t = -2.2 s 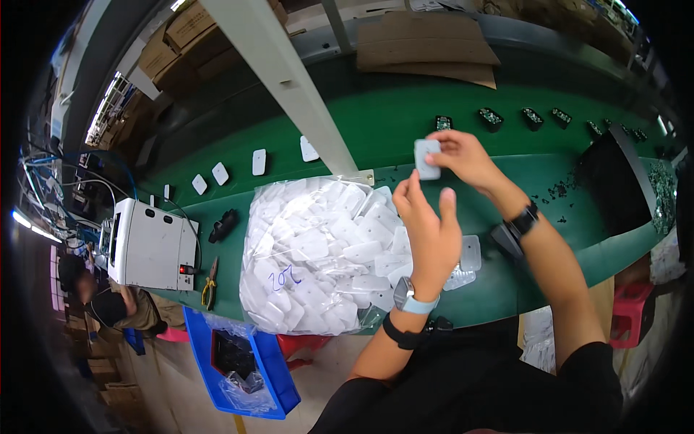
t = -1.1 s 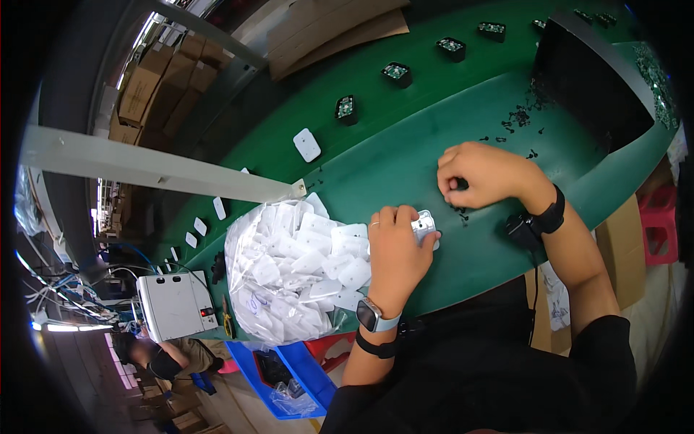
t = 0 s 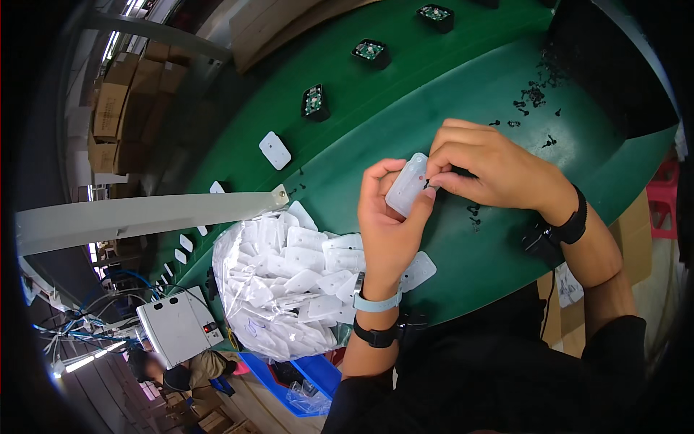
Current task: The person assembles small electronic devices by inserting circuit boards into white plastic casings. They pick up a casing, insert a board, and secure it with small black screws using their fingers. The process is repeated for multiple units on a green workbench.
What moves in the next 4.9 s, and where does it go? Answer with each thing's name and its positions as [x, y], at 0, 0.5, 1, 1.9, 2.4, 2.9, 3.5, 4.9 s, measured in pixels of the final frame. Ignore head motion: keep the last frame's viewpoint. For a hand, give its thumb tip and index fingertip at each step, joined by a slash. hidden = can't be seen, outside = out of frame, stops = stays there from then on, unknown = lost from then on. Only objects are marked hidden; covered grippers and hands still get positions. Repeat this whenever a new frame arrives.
white plastic cover: [408, 184] [412, 179] [416, 178] [318, 182] [345, 172] [388, 167] [400, 172] [290, 139]
black housing with circuit board: [314, 102] [314, 102] [314, 102] [311, 102] [405, 167] [424, 165] [422, 167] hidden
small black pin: [425, 183] [421, 176] [421, 175] [325, 168] [351, 159] [390, 158] hidden hidden
left hand: [430, 190]/[404, 159] [429, 187]/[403, 155] [426, 185]/[410, 161] [322, 179]/[324, 169] [340, 173]/[350, 157] [368, 169]/[383, 168] [399, 178]/[405, 154] [401, 287]/[383, 264]
right hand: [441, 181]/[440, 174] [438, 175]/[443, 169] [432, 175]/[425, 159] [313, 113]/[312, 91] [429, 156]/[404, 130] [433, 157]/[426, 134] [424, 161]/[420, 144] [321, 104]/[320, 91]

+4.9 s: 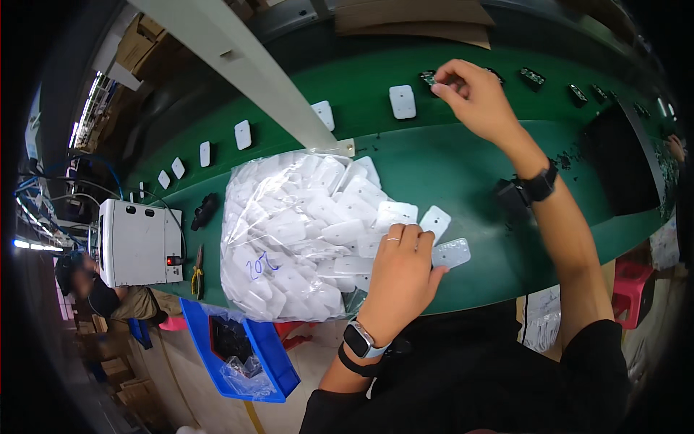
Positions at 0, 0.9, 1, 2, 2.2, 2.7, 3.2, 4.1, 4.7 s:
white plastic cover: [434, 225] [468, 151] [464, 152] [494, 181] [498, 182] [501, 181] [479, 175] [428, 142] [456, 154]
black housing with circuit board: [429, 79] [429, 79] [429, 79] [429, 79] [429, 79] [429, 79] [429, 79] [488, 139] [491, 163]
small black pin: hidden hidden hidden [498, 183] [496, 182] [496, 182] [472, 166] [427, 138] [452, 150]
left hand: [438, 266]/[433, 238] [472, 168]/[447, 121] [469, 168]/[444, 125] [489, 199]/[483, 151] [492, 198]/[485, 154] [493, 184]/[492, 168] [478, 179]/[480, 174] [419, 144]/[437, 130] [450, 159]/[448, 137]
right hand: [436, 92]/[439, 83] [515, 217]/[509, 217] [515, 217]/[509, 216] [504, 182]/[509, 179] [503, 183]/[509, 180] [505, 178]/[508, 165] [488, 171]/[486, 161] [497, 131]/[486, 117] [490, 156]/[483, 137]

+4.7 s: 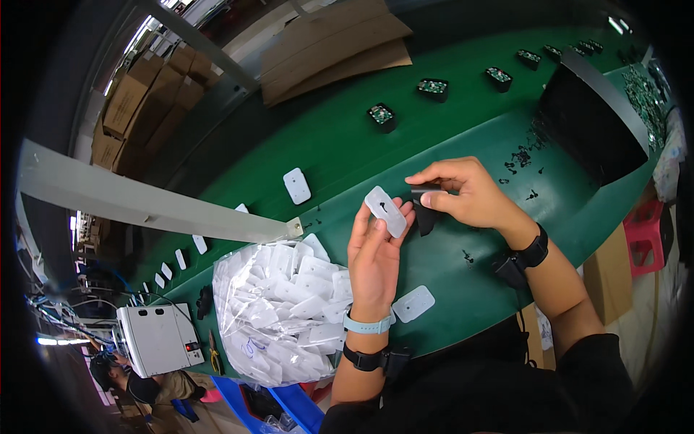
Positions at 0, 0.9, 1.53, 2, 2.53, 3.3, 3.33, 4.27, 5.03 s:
white plastic cover: [385, 212] [391, 214] [339, 158] [331, 168] stops
white plastic cover: hidden hidden hidden hidden [396, 243] [411, 229] [412, 228] [437, 227] [439, 222]
black housing with circuit board: [426, 206] [408, 202] hidden hidden hidden hidden hidden hidden hidden
small black pin: hidden hidden hidden hidden hidden hidden hidden [452, 211] [439, 219]
left hand: [379, 220]/[378, 192] [411, 222]/[391, 199] [361, 295]/[342, 280] [329, 286]/[314, 275] [385, 240]/[362, 216] [415, 225]/[398, 203] [418, 226]/[399, 202] [442, 233]/[422, 200] [444, 232]/[426, 203]
right hand: [424, 199]/[411, 181] [415, 206]/[403, 188] [346, 150]/[341, 137] [441, 216]/[440, 216] [467, 252]/[465, 250] [471, 249]/[467, 247] [470, 249]/[466, 247] [461, 212]/[461, 204] [448, 218]/[455, 211]

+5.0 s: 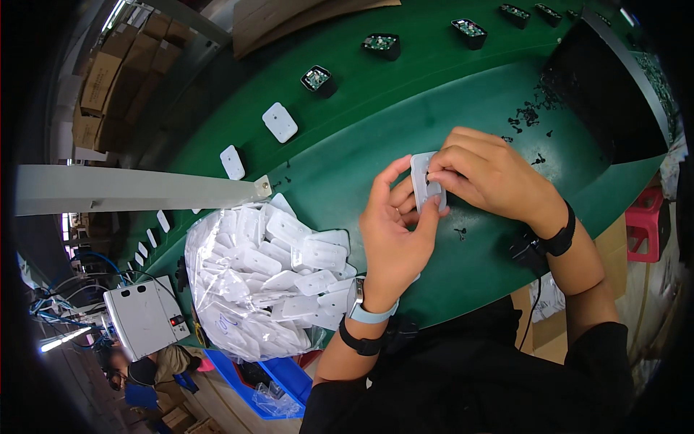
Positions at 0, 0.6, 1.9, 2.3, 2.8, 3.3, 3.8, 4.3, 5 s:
white plastic cover: [428, 182] [423, 179] [356, 163] [389, 165] [388, 167] [385, 161] [401, 166] [326, 102] [294, 119]
black housing with circuit board: [319, 80] [319, 80] [406, 155] [413, 157] [405, 162] [397, 143] [384, 150] hidden hidden
small black pin: [428, 179] [424, 179] [353, 159] [388, 156] hidden hidden hidden hidden hidden
left hand: [434, 195]/[413, 158] [424, 186]/[425, 173] [327, 170]/[348, 136] [380, 175]/[373, 144] [394, 178]/[382, 152] [396, 174]/[362, 146] [390, 173]/[378, 164] [349, 222]/[320, 210] [325, 199]/[311, 193]
right hand: [439, 179]/[448, 171] [431, 178]/[425, 154] [427, 151]/[416, 119] [418, 162]/[406, 133] [414, 171]/[396, 142] [406, 168]/[395, 138] [406, 174]/[397, 139] [329, 104]/[321, 84] [477, 228]/[477, 222]

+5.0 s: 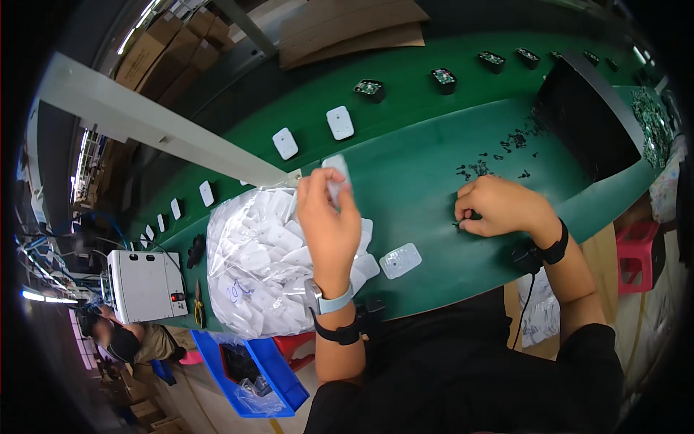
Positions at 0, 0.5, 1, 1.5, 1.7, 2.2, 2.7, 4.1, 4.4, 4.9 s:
white plastic cover: [336, 177] [402, 153] [405, 159] [413, 164] [416, 168] [382, 160] [346, 159] [409, 159] [403, 161] [416, 169]
black housing with circuit board: [369, 90] [369, 90] [369, 90] [369, 90] [369, 90] [369, 90] [374, 95] [424, 165] [419, 160] [412, 153]
small black pin: hidden hidden [414, 159] [417, 165] [418, 171] [389, 155] [350, 155] hidden hidden hidden
left hand: [349, 187]/[340, 179] [405, 165]/[394, 146] [413, 172]/[405, 152] [412, 178]/[411, 163] [414, 177]/[415, 165] [386, 160]/[393, 154] [350, 161]/[354, 144] [414, 174]/[407, 155] [415, 171]/[394, 152] [414, 174]/[404, 162]
right hand: [469, 224]/[468, 220] [463, 229]/[468, 224] [425, 161]/[429, 155] [425, 164]/[427, 151] [425, 170]/[419, 156] [386, 115]/[382, 99] [386, 91]/[373, 84] [428, 165]/[416, 144] [419, 168]/[413, 143] [428, 174]/[415, 145]

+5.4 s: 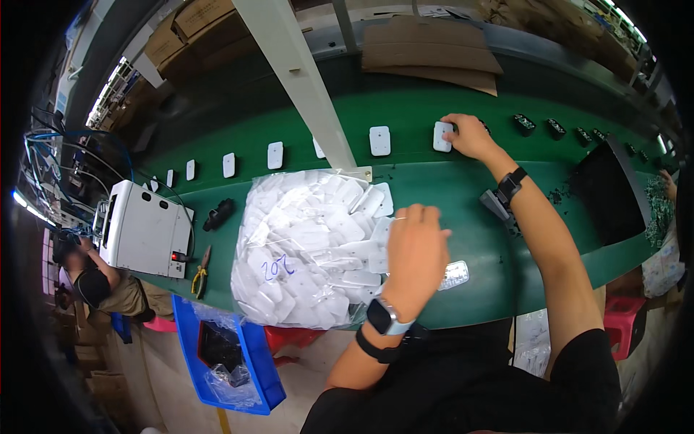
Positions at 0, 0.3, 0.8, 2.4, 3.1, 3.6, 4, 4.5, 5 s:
white plastic cover: [452, 275] [452, 275] [468, 240] [488, 202] [487, 200] [486, 202] [485, 207] [455, 179] [463, 180]
black housing with circuit board: [491, 130] [491, 130] [491, 130] [491, 130] [491, 130] [491, 130] [491, 130] [491, 130] [504, 154]
small black pin: hidden hidden hidden [491, 201] [487, 200] [488, 203] [475, 191] [457, 175] [462, 175]
left hand: [444, 235]/[436, 217] [445, 285]/[446, 260] [467, 246]/[470, 223] [483, 214]/[486, 191] [487, 205]/[485, 191] [485, 205]/[482, 192] [486, 208]/[485, 197] [460, 181]/[460, 174] [458, 180]/[470, 171]
right hand: [445, 137]/[442, 119] [465, 153]/[464, 145] [508, 267]/[501, 263] [497, 207]/[503, 201] [494, 200]/[491, 189] [495, 203]/[493, 193] [493, 208]/[493, 199] [447, 129]/[455, 114] [500, 165]/[499, 143]

